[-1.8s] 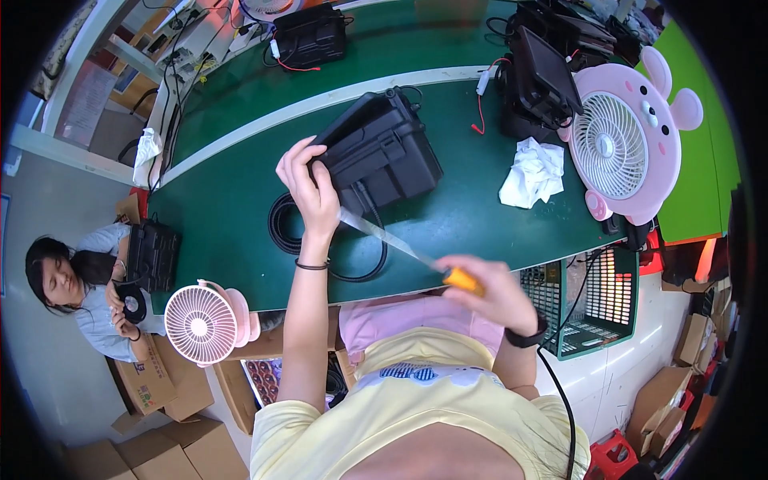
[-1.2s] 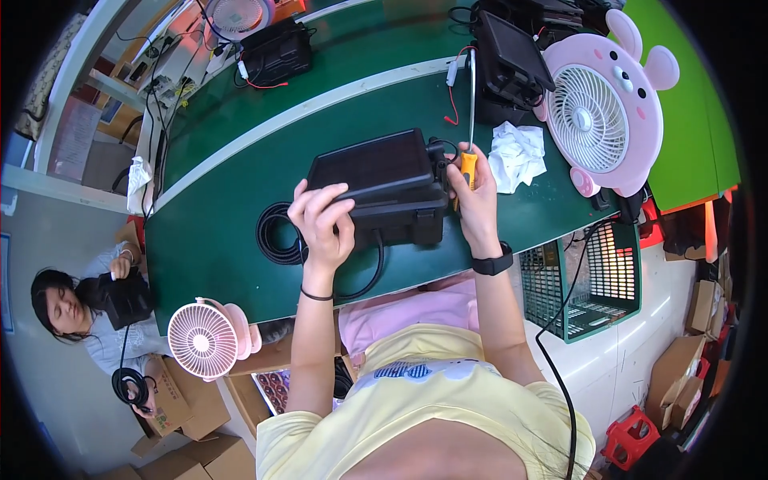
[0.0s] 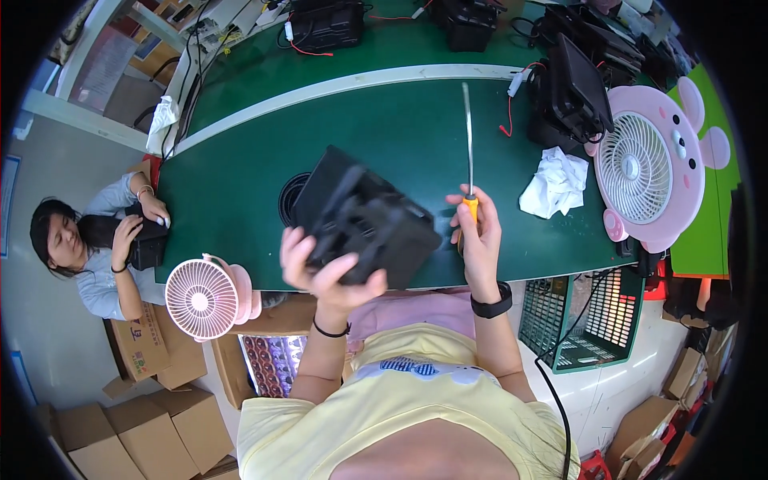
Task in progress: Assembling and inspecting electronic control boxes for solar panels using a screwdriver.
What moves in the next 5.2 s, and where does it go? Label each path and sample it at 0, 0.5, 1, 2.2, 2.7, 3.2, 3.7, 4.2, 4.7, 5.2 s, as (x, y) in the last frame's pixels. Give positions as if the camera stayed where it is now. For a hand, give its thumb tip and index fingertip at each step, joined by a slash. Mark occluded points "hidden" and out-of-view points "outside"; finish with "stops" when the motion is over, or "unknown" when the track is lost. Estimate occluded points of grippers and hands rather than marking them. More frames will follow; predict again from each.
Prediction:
yellow-handled screwdriver: (470, 192) (496, 185) (508, 191) (466, 196) (477, 189) (491, 193) (515, 194) (519, 206) stops
black box with solar panel: (364, 222) (397, 154) (353, 138) (203, 133) stops
black box with solar panel: (326, 23) (326, 23) (326, 23) (301, 28) (342, 69) (413, 101) (426, 176) (431, 185) stops
coiled black cable: hidden hidden hidden hidden hidden hidden (429, 192) (442, 204) (288, 208) (288, 208)
white connector with red wires: (289, 31) (289, 31) (289, 31) (267, 48) (298, 95) (322, 115) (338, 159) (355, 204) (371, 246) (365, 268)
left hand: (385, 264)/(341, 251) (439, 212)/(449, 181) (374, 173)/(398, 146) (306, 60)/(292, 57) (339, 125)/(328, 130) (412, 129)/(397, 91) (435, 249)/(433, 228) (438, 238)/(439, 195) (359, 247)/(369, 220) (391, 256)/(386, 231)
right hand: (458, 204)/(463, 184) (481, 200)/(491, 178) (494, 200)/(503, 180) (463, 208)/(470, 188) (466, 203)/(475, 182) (478, 207)/(488, 186) (484, 211)/(513, 183) (493, 228)/(520, 199) (492, 226)/(519, 198) (490, 220)/(518, 193)

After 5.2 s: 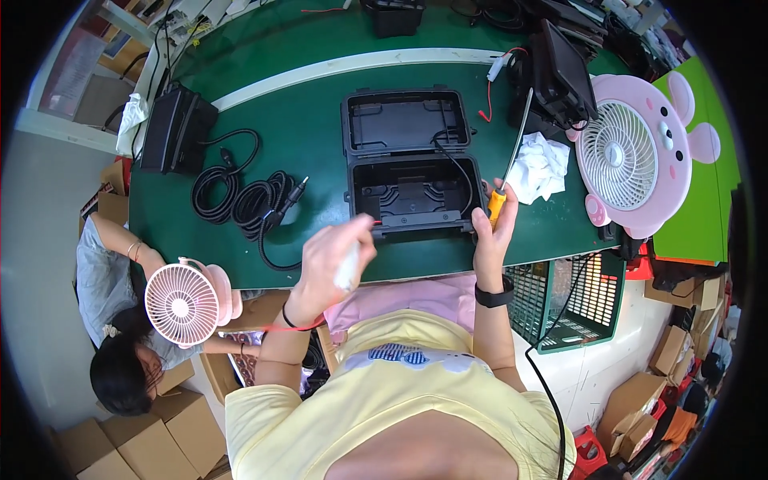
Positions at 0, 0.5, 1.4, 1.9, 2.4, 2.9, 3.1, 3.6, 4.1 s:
yellow-handled screwdriver: (500, 188) (498, 191) (504, 132) (529, 157) (516, 162) (517, 153) (508, 159) (503, 160) (516, 168)
black box with solar panel: (410, 175) (411, 177) (424, 187) (418, 175) (406, 170) (405, 165) (405, 158) stops
white connector with red wires: (348, 264) (387, 199) (415, 222) (401, 208) (386, 193) (371, 178) hidden hidden hidden
left hand: (373, 250)/(367, 225) (394, 203)/(389, 189) (418, 241)/(468, 226) (422, 230)/(444, 208) (393, 232)/(385, 200) (396, 203)/(337, 178) (387, 182)/(346, 165) (380, 177)/(344, 144) (379, 181)/(349, 172)
right hand: (472, 208)/(500, 180) (472, 211)/(497, 182) (489, 143)/(502, 124) (491, 167)/(515, 149) (483, 168)/(502, 158) (489, 155)/(499, 150) (482, 160)/(491, 156) (482, 163)/(491, 157) (474, 174)/(487, 163)

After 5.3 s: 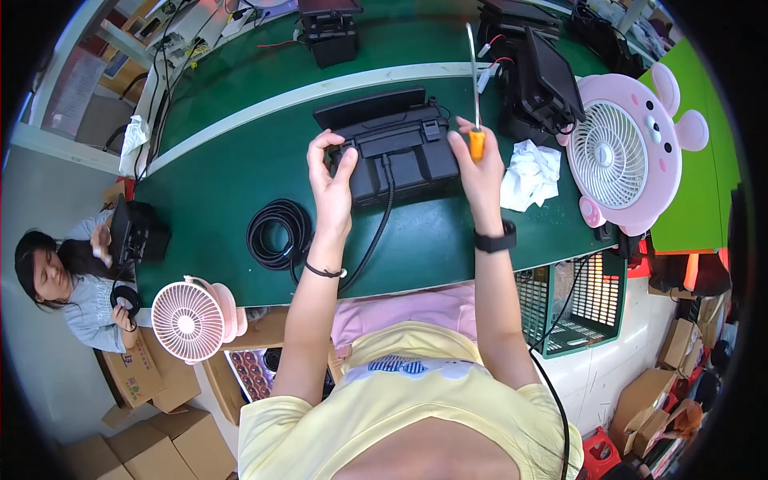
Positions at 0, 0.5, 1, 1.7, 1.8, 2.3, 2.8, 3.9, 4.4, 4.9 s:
yellow-handled screwdriver: (476, 128) (450, 227) (450, 227) (424, 233) (422, 233) (417, 239) (515, 221) (459, 170) (443, 184) (424, 184)
black box with solar panel: (391, 149) (376, 142) (373, 143) (363, 141) (363, 140) (364, 138) (364, 172) (300, 175) (190, 165) (167, 200)
black box with solar panel: (330, 31) (330, 31) (330, 31) (330, 31) (330, 31) (330, 31) (330, 31) (330, 31) (330, 31) (281, 18)
left hand: (354, 152)/(343, 142) (344, 156)/(327, 149) (345, 157)/(325, 149) (350, 159)/(316, 147) (351, 159)/(316, 147) (352, 162)/(316, 150) (354, 214)/(312, 206) (303, 210)/(237, 202) (184, 171)/(169, 204) (312, 60)/(305, 44)
right hand: (450, 138)/(465, 128) (455, 241)/(456, 226) (456, 240)/(455, 226) (433, 253)/(432, 230) (431, 252)/(428, 230) (420, 258)/(419, 231) (488, 233)/(496, 220) (435, 177)/(445, 168) (434, 190)/(438, 181) (425, 197)/(427, 178)

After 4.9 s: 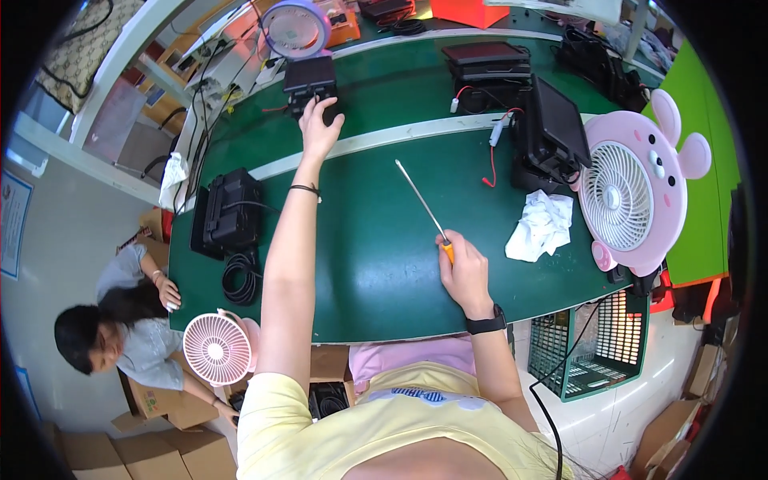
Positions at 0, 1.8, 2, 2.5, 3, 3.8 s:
yellow-handled screwdriver: (444, 239) (484, 244) (487, 250) stops
black box with solar panel: (311, 86) (392, 232) (403, 233) stops
coiled black cable: hidden (414, 254) (381, 244) (279, 272) stops
white connector with red wires: (317, 101) (317, 101) (317, 101) (358, 302) (366, 257) (397, 266)
left hand: (344, 116)/(337, 100) (418, 261)/(410, 226) (365, 268)/(340, 236) (366, 307)/(377, 296) (363, 271)/(370, 250) (439, 286)/(428, 248)
right hand: (445, 250)/(446, 233) (457, 258)/(473, 239) (464, 265)/(475, 246) (460, 265)/(474, 245) unknown

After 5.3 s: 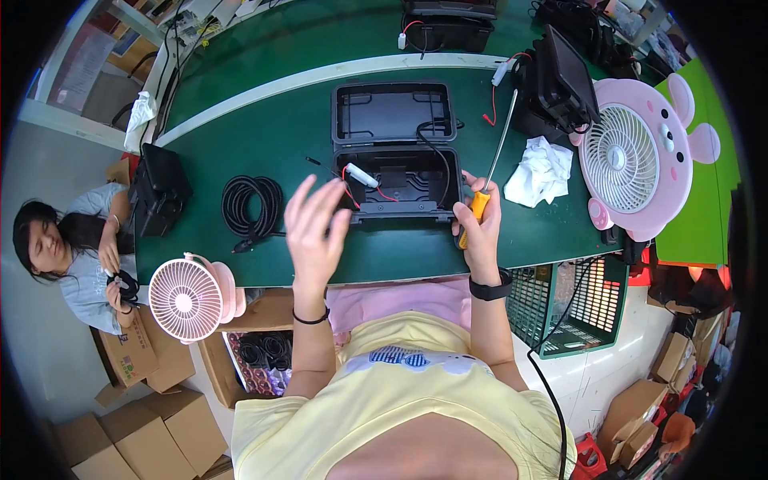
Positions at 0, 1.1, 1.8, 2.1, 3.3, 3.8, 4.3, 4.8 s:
yellow-handled screwdriver: (484, 191) (508, 160) (505, 139) (490, 150) (475, 140) (470, 135) (457, 118) (463, 155)
black box with solar panel: (396, 163) (397, 170) (394, 165) (377, 156) (370, 141) (367, 141) (367, 132) (361, 126)
left hand: (344, 208)/(340, 186) (425, 229)/(436, 214) (428, 223)/(432, 201) (416, 219)/(428, 212) (333, 156)/(285, 132) (323, 154)/(297, 128) (326, 143)/(296, 123) (323, 144)/(290, 119)
right hand: (453, 203)/(473, 184) (482, 163)/(492, 157) (460, 158)/(490, 141) (448, 156)/(472, 152) (428, 140)/(456, 137) (420, 148)/(450, 138) (416, 126)/(441, 123) (447, 166)/(457, 150)

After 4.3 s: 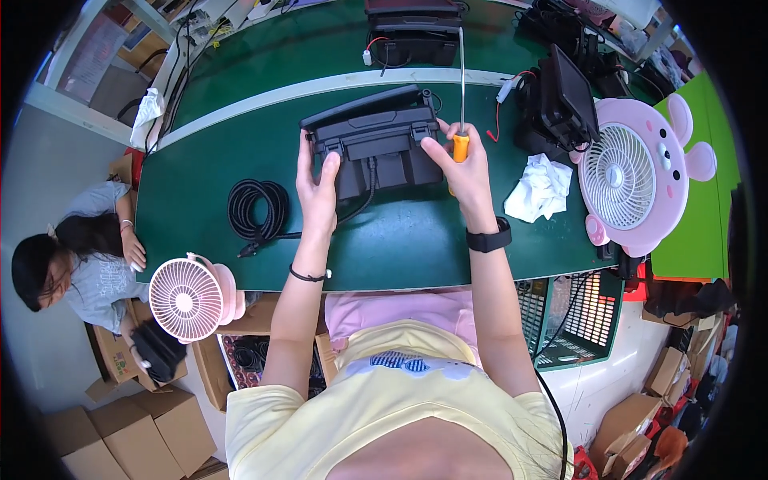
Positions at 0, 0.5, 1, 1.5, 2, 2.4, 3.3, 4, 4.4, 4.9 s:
yellow-handled screwdriver: (462, 133) (466, 170) (455, 209) (422, 195) (413, 203) (403, 207) (493, 173) (469, 172) (460, 177) (444, 181)
black box with solar panel: (374, 143) (370, 137) (365, 127) (367, 125) (366, 124) (367, 124) (378, 169) (322, 157) (235, 140) (233, 141)
left hand: (334, 152)/(305, 130) (331, 153)/(300, 126) (375, 118)/(359, 75) (329, 98)/(325, 84) (327, 102)/(324, 86) (327, 103)/(324, 87) (354, 158)/(348, 134) (390, 177)/(394, 144) (259, 98)/(239, 88) (332, 72)/(326, 48)
right hand: (422, 140)/(447, 137) (450, 180)/(461, 165) (455, 230)/(459, 199) (429, 216)/(425, 191) (418, 229)/(415, 197) (414, 234)/(407, 204) (463, 173)/(477, 169) (449, 177)/(464, 170) (448, 181)/(457, 172) (438, 185)/(445, 175)

